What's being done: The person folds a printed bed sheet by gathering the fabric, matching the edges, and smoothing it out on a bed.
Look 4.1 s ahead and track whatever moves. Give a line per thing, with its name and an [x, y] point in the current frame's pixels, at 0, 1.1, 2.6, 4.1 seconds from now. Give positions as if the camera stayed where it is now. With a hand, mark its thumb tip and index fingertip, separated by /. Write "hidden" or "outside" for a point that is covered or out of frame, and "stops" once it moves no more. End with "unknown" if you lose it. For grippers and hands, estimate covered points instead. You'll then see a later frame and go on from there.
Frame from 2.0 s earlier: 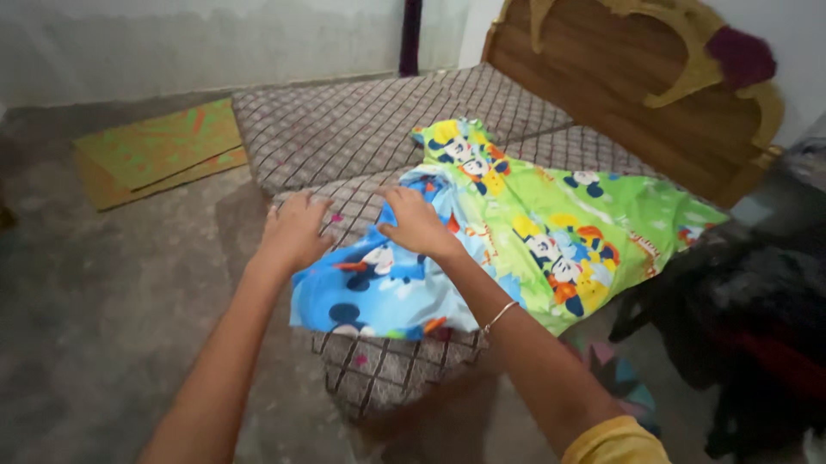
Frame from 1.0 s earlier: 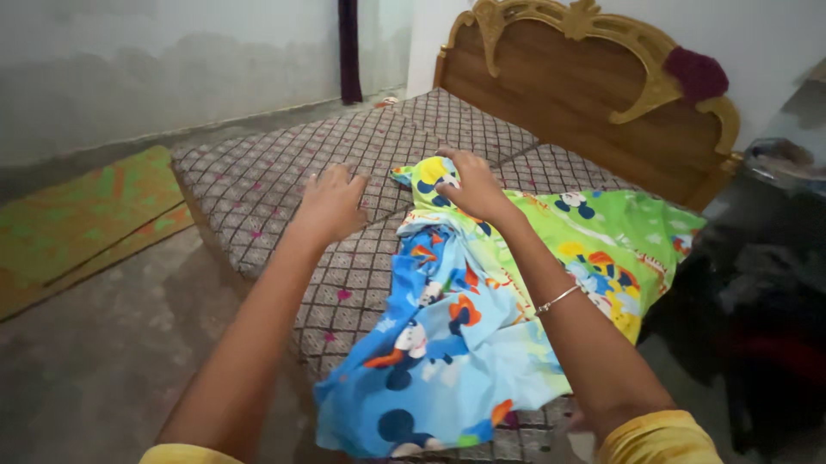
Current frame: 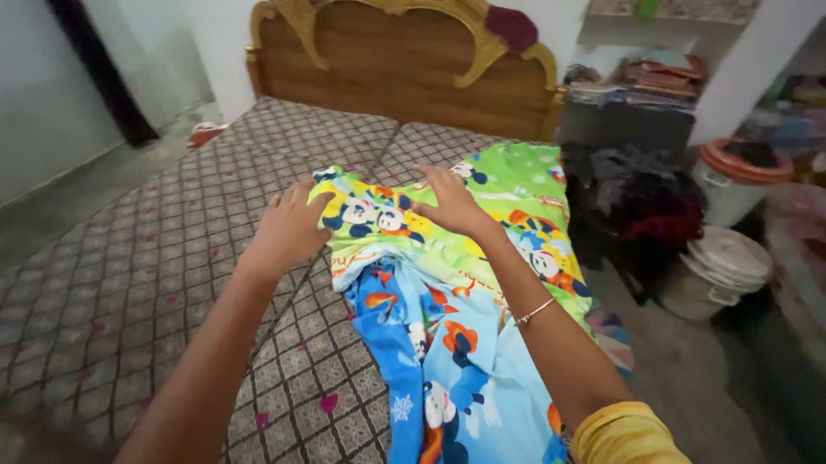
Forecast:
green and blue cartoon-print bed sheet: [458, 271] [458, 271] [458, 271] [448, 286]
left hand: [327, 231]/[329, 194] [349, 196]/[362, 170] [332, 259]/[344, 243] [365, 277]/[368, 280]
right hand: [415, 207]/[417, 166] [425, 223]/[442, 194] [385, 286]/[390, 280] [351, 296]/[348, 303]

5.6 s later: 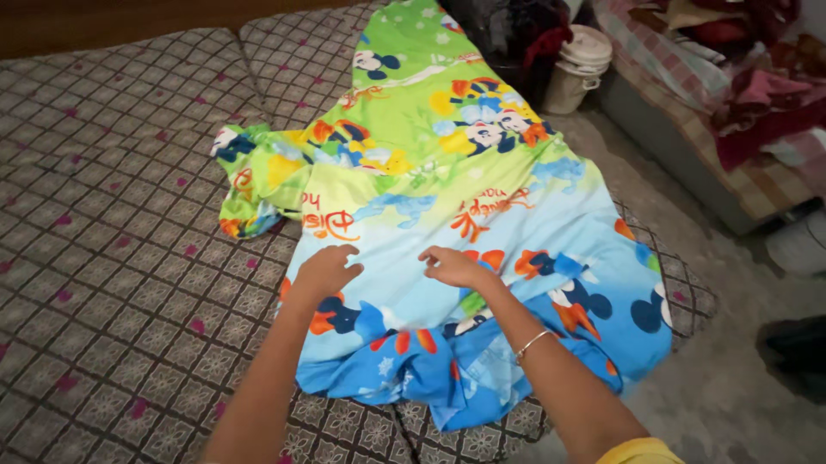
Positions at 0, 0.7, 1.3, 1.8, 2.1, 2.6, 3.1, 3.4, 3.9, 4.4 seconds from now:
green and blue cartoon-print bed sheet: [452, 213] [452, 213] [511, 206] [544, 208] [557, 211] [573, 212] [447, 210] stops
left hand: [360, 270]/[354, 256] [560, 215]/[567, 193] [600, 250]/[606, 233] [672, 254]/[703, 243] [679, 225]/[680, 227] [703, 238]/[699, 239] [663, 233]/[673, 209] [629, 221]/[637, 202] [589, 194]/[592, 171] [522, 163]/[521, 136]
right hand: [427, 272]/[423, 259] [616, 257]/[624, 244] [661, 297]/[676, 300] [695, 255]/[699, 254] [712, 288]/[722, 286] [801, 314]/[789, 323] [709, 288]/[750, 278] [686, 272]/[721, 261] [634, 223]/[654, 195] [596, 193]/[611, 158]

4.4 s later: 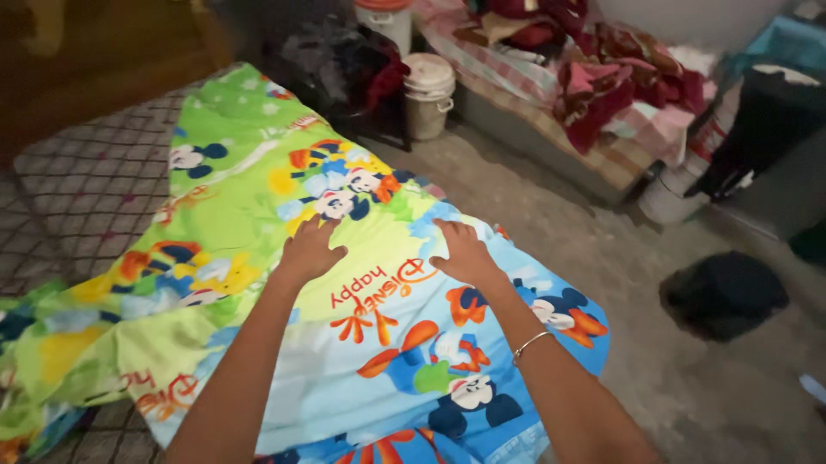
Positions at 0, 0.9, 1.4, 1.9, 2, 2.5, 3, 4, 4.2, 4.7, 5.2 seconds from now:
green and blue cartoon-print bed sheet: [329, 277] [329, 277] [329, 277] [329, 277] [329, 277] [329, 277] [329, 277] [357, 323] [365, 311] [352, 332] [340, 333]
left hand: [345, 254]/[338, 222] [197, 352]/[181, 297] [132, 437]/[112, 368] outside outside outside outside outside outside outside outside
right hand: [433, 263]/[436, 221] [346, 352]/[335, 287] [276, 405]/[251, 337] [184, 417]/[164, 358] [149, 427]/[131, 369] outside/[79, 429] [158, 459]/[156, 419] [222, 412]/[227, 414] [298, 344]/[313, 328] outside [162, 451]/[164, 457]

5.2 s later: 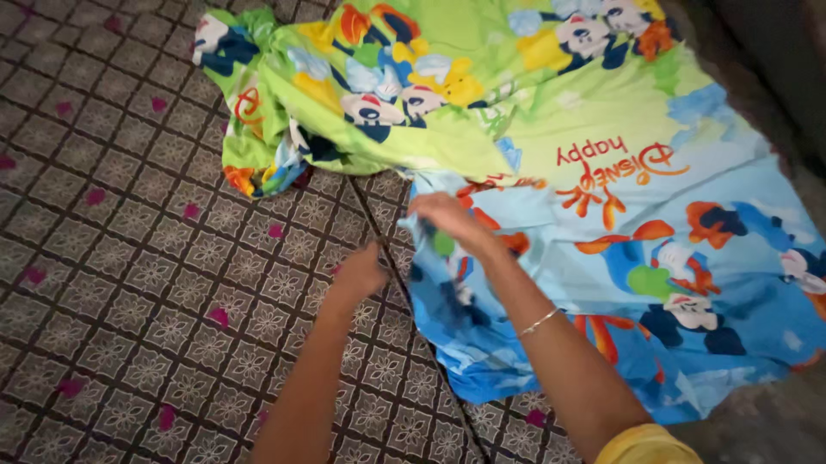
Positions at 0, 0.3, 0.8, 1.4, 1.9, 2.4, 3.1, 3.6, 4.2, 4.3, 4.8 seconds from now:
green and blue cartoon-print bed sheet: [536, 174] [559, 160] [609, 182] [615, 174] [660, 217] [673, 207] [693, 235] [691, 233] [678, 243] [693, 263] [659, 235]
left hand: [392, 274]/[379, 234] [461, 243]/[449, 230] [419, 187]/[422, 193] [505, 286]/[493, 270] [580, 256]/[532, 229] [575, 237]/[550, 227] [570, 233]/[544, 202] [560, 308]/[561, 251] [462, 207]/[466, 213] [500, 232]/[490, 206] [533, 248]/[521, 225]
right hand: [417, 210]/[410, 216] [460, 167]/[449, 182] [456, 260]/[482, 228] [615, 221]/[588, 201] [553, 281]/[555, 259] [702, 221]/[661, 207] [600, 358]/[594, 302] [638, 243]/[620, 249] [639, 312]/[630, 225] [587, 364]/[591, 233] [647, 259]/[614, 235]

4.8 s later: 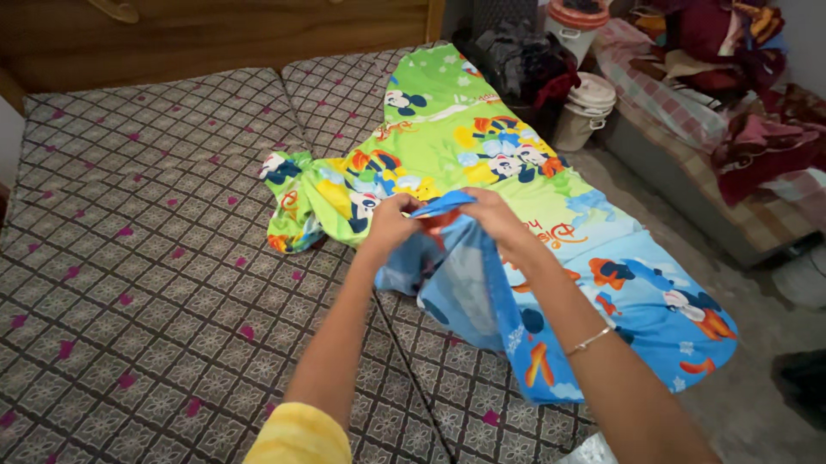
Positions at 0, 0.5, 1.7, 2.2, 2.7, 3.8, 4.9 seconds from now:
green and blue cartoon-print bed sheet: [484, 213] [489, 218] [466, 226] [376, 250] [336, 264] [331, 294] [212, 400]
left hand: [425, 223]/[420, 213] [319, 202]/[314, 184] [219, 244]/[212, 234] outside [62, 222]/[71, 214] outside outside
right hand: [459, 208]/[448, 202] [530, 207]/[518, 196] [436, 170]/[426, 166] [246, 309]/[242, 286] [145, 252]/[133, 231] [180, 409]/[211, 368] [82, 387]/[93, 373]

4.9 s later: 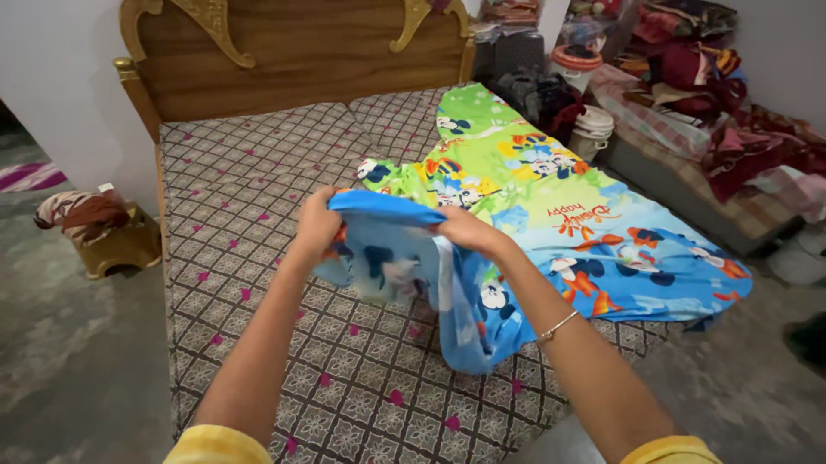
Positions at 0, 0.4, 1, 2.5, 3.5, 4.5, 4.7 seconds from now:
green and blue cartoon-print bed sheet: [516, 226] [535, 236] [491, 238] [422, 258] [381, 213] [338, 199] [340, 190]
left hand: [334, 213]/[344, 202] [370, 250]/[378, 228] [328, 222]/[323, 218] [298, 226]/[301, 226] [292, 217]/[301, 209] [262, 224]/[272, 208] [276, 200]/[283, 193]
right hand: [430, 230]/[423, 230] [385, 265]/[380, 224] [414, 246]/[398, 230] [327, 294]/[357, 254] [340, 262]/[361, 252] [300, 220]/[304, 213] [324, 215]/[334, 205]

